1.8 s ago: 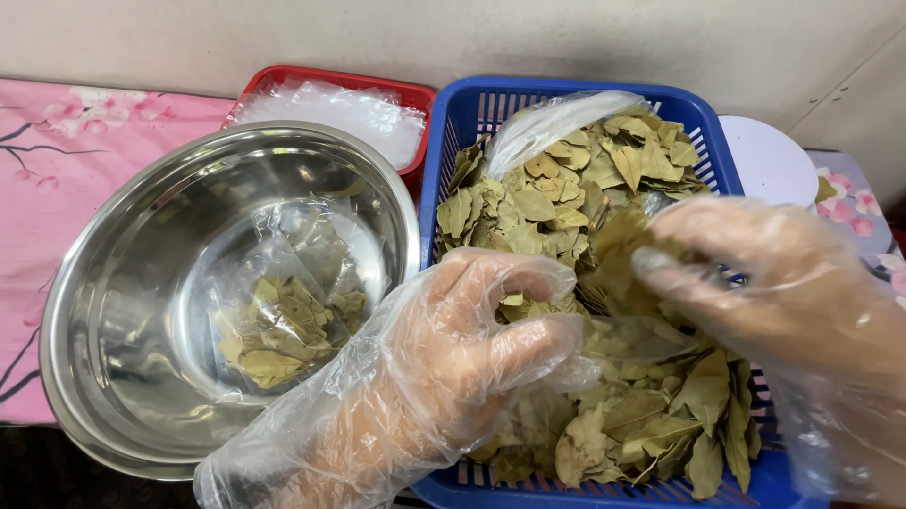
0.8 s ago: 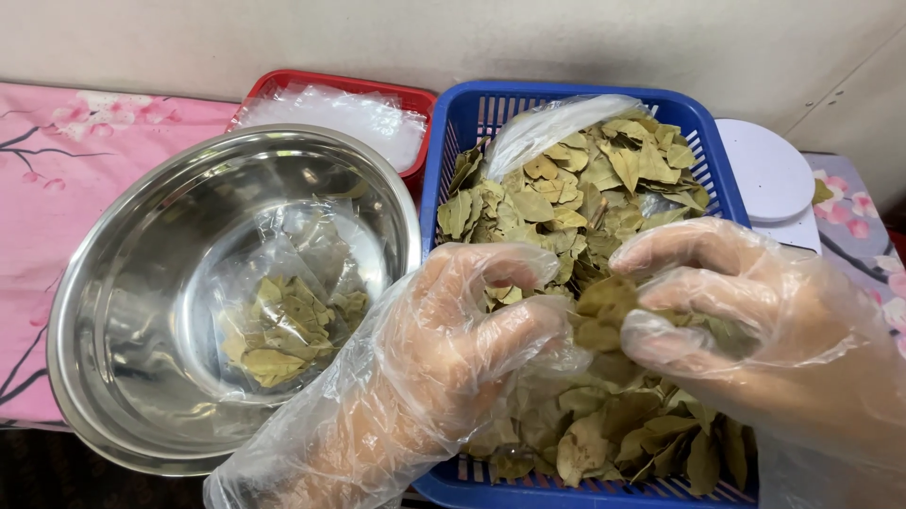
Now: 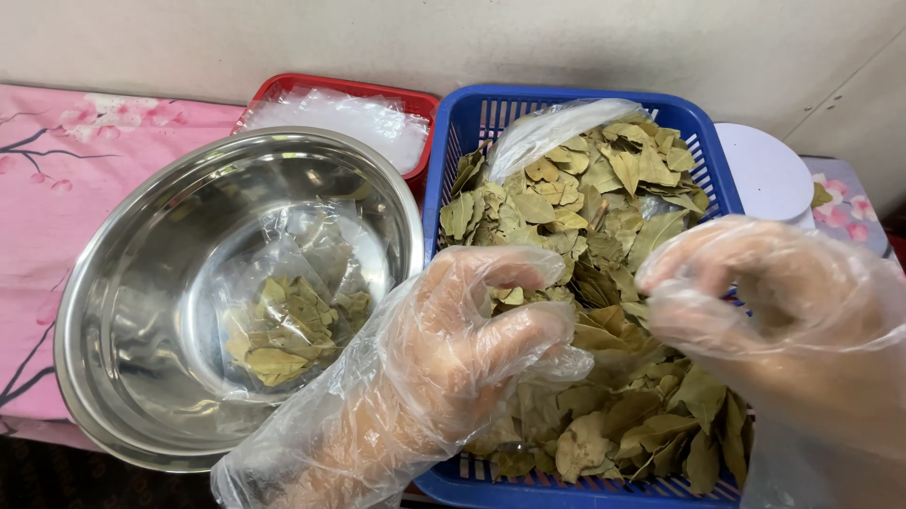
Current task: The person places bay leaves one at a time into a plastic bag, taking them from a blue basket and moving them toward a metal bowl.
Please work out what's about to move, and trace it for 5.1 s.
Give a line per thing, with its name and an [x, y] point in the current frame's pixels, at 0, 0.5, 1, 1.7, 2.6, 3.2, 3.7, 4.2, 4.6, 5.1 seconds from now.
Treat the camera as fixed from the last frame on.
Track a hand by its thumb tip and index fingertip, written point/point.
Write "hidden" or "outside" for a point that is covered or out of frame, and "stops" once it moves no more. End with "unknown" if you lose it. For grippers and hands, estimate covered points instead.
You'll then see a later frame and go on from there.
dried bay leaf: hidden hidden [619, 301] [662, 266] [593, 325] hidden hidden hidden hidden hidden
dried bay leaf: hidden hidden hidden hidden hidden hidden hidden hidden [632, 305] [655, 270]
left hand: [514, 329]/[555, 324] [538, 321]/[543, 321] [536, 328]/[552, 334] [522, 335]/[558, 316] [499, 340]/[557, 323] [550, 325]/[548, 300] [526, 331]/[552, 319] [537, 339]/[549, 322] [530, 334]/[546, 328] [536, 335]/[553, 320]
right hand: [654, 304]/[699, 317] [814, 301]/[705, 280] [652, 353]/[628, 297] [687, 266]/[672, 213] [628, 350]/[598, 317] [624, 398]/[581, 369] [617, 323]/[593, 307] [678, 372]/[604, 311] [650, 332]/[635, 325] [682, 249]/[669, 251]

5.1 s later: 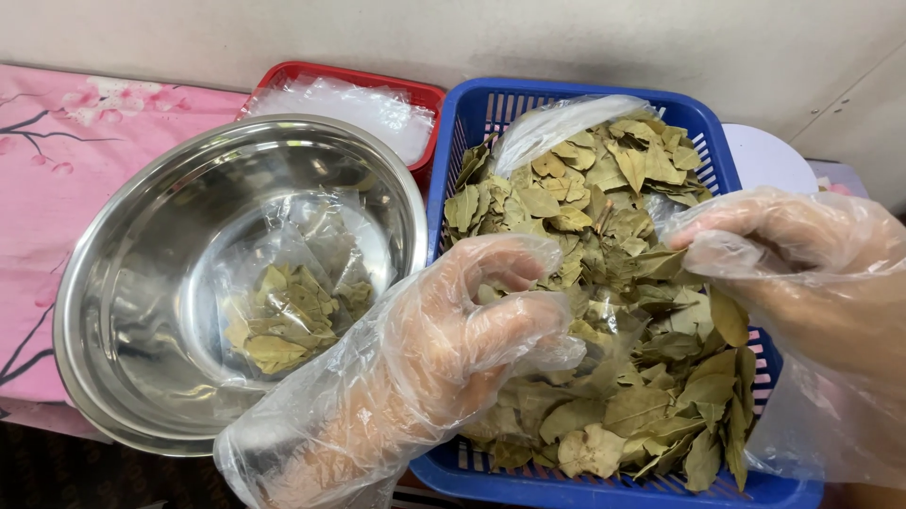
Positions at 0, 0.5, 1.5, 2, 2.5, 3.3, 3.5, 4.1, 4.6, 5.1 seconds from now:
dried bay leaf: [660, 264] [675, 303] [624, 322] [618, 319] [599, 346] hidden hidden hidden hidden hidden
long dried bay leaf: hidden hidden hidden hidden hidden hidden [632, 300] [666, 287] [606, 318] [592, 360]
left hand: [539, 326]/[557, 311] [483, 336]/[562, 315] [529, 324]/[558, 326] [506, 343]/[564, 338] [538, 333]/[560, 322] [529, 326]/[556, 307] [534, 323]/[557, 308] [527, 320]/[556, 329] [529, 327]/[554, 333] [530, 329]/[563, 328]
right hand: [688, 244]/[674, 247] [710, 294]/[714, 316] [687, 334]/[646, 289] [647, 323]/[651, 282] [635, 357]/[637, 313] [638, 317]/[622, 315] [651, 283]/[639, 278] [704, 259]/[689, 267] [643, 320]/[644, 292] [624, 377]/[611, 334]

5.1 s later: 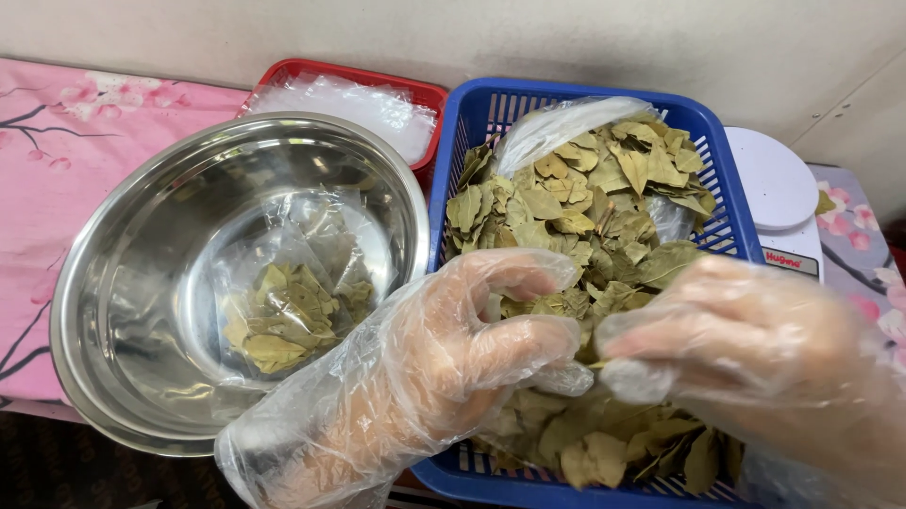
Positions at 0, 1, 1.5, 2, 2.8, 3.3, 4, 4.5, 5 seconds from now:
clear plastic bag with bay leaves: [590, 361] [571, 347] [576, 355] [604, 302] [600, 345] [597, 351] [375, 318] [299, 304] [312, 306]
long dried bay leaf: [595, 365] [588, 325] [582, 338] [636, 286] hidden hidden [395, 275] [315, 240] [334, 258]
left hand: [533, 333]/[567, 333] [492, 312]/[524, 314] [514, 320]/[543, 324] [556, 327]/[553, 302] [562, 331]/[570, 329] [573, 337]/[576, 346] [333, 294]/[346, 289] [278, 247]/[280, 275] [297, 258]/[286, 275]
right hand: [626, 383]/[614, 340] [627, 350]/[629, 298] [626, 377]/[605, 333] [679, 291]/[675, 279] [624, 332]/[613, 317] [605, 377]/[600, 324] [596, 371]/[586, 304] [590, 376]/[577, 319] [590, 378]/[581, 323]

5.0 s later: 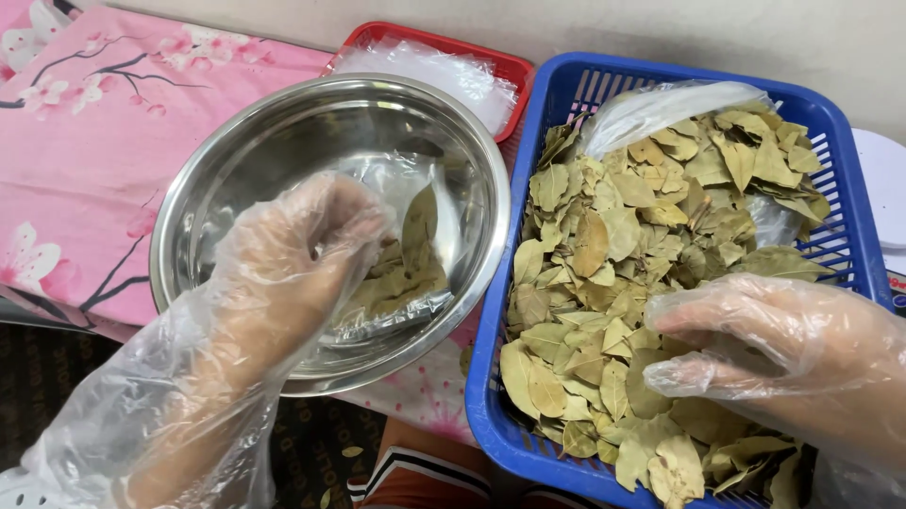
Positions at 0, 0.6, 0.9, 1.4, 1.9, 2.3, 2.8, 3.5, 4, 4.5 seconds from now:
clear plastic bag with bay leaves: [394, 269] [396, 264] [394, 233] [389, 166] stops
long dried bay leaf: [419, 223] [401, 221] [396, 222] [384, 224] [384, 224] [384, 224] hidden hidden hidden hidden
stack of empty clear plastic bags: [429, 73] [429, 73] [429, 73] [429, 73] [429, 73] [429, 73] [429, 73] [429, 73] [429, 73] [450, 73]
left hand: [384, 219]/[371, 236] [400, 253]/[369, 188] [469, 233]/[443, 148] [642, 407]/[641, 329] [627, 409]/[619, 339] [608, 375]/[615, 339] [511, 304]/[537, 250] [453, 66]/[452, 45] [401, 111]/[424, 37] [437, 74]/[422, 68]
right hand: [668, 381]/[664, 323] [684, 382]/[686, 307] [729, 338]/[720, 254] [692, 378]/[680, 294] [688, 378]/[686, 303] [687, 368]/[676, 292] [657, 384]/[642, 315] [661, 393]/[633, 335] [639, 358]/[625, 303] [645, 365]/[626, 305]

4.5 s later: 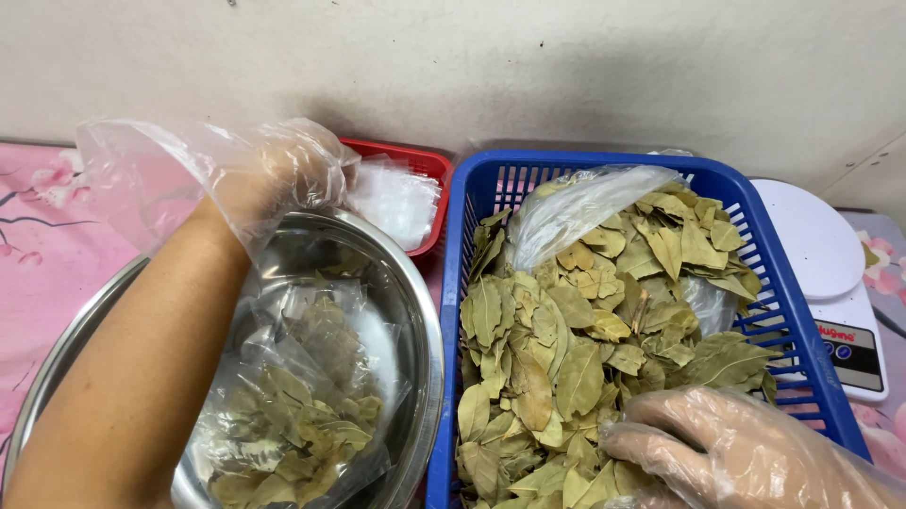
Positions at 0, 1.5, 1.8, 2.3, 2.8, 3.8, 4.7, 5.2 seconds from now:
stack of empty clear plastic bags: [371, 195] [363, 130] [397, 121] [629, 458] [601, 502] outside outside outside
single empty clear plastic bag: hidden hidden hidden hidden hidden [655, 395] [690, 398] outside
left hand: [360, 186]/[341, 185] [337, 102]/[306, 119] [374, 87]/[346, 108] [586, 370]/[533, 398] [556, 448]/[533, 338] [575, 433]/[558, 359] [592, 434]/[578, 366] outside
right hand: [636, 496]/[603, 427] [635, 502]/[610, 431] [630, 507]/[607, 434] outside/[671, 479] [677, 443]/[654, 346] [701, 365]/[682, 302] [714, 428]/[789, 444] outside

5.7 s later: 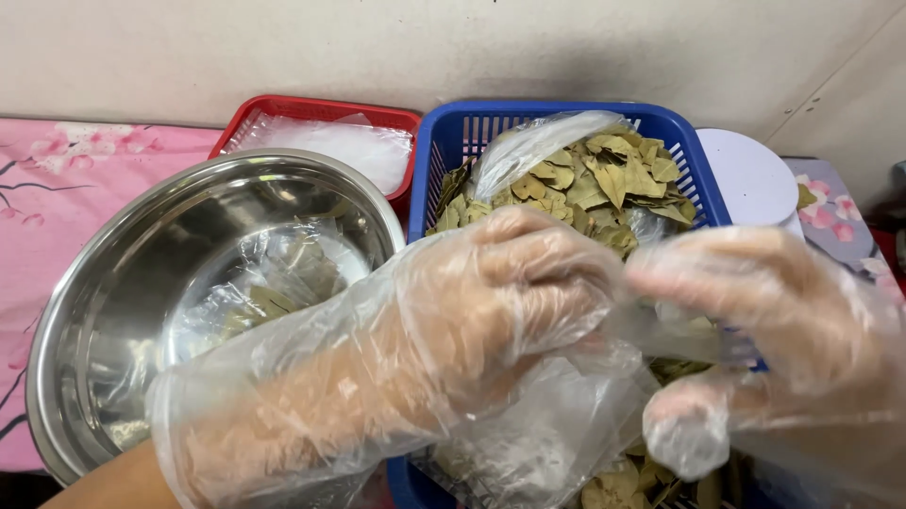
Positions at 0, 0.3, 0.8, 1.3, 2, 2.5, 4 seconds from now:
single empty clear plastic bag: [644, 332] [646, 361] [628, 370] [636, 384] [626, 394] [634, 391] [616, 382]
left hand: [581, 322]/[607, 310] [596, 273]/[618, 294] [605, 327]/[603, 334] [594, 349]/[617, 335] [577, 308]/[595, 321] [635, 307]/[635, 326] [598, 360]/[583, 335]
right hand: [654, 417]/[648, 279] [703, 405]/[698, 368] [646, 386]/[733, 373] [646, 332]/[650, 360] [725, 451]/[709, 407] [699, 415]/[681, 374] [655, 322]/[647, 286]

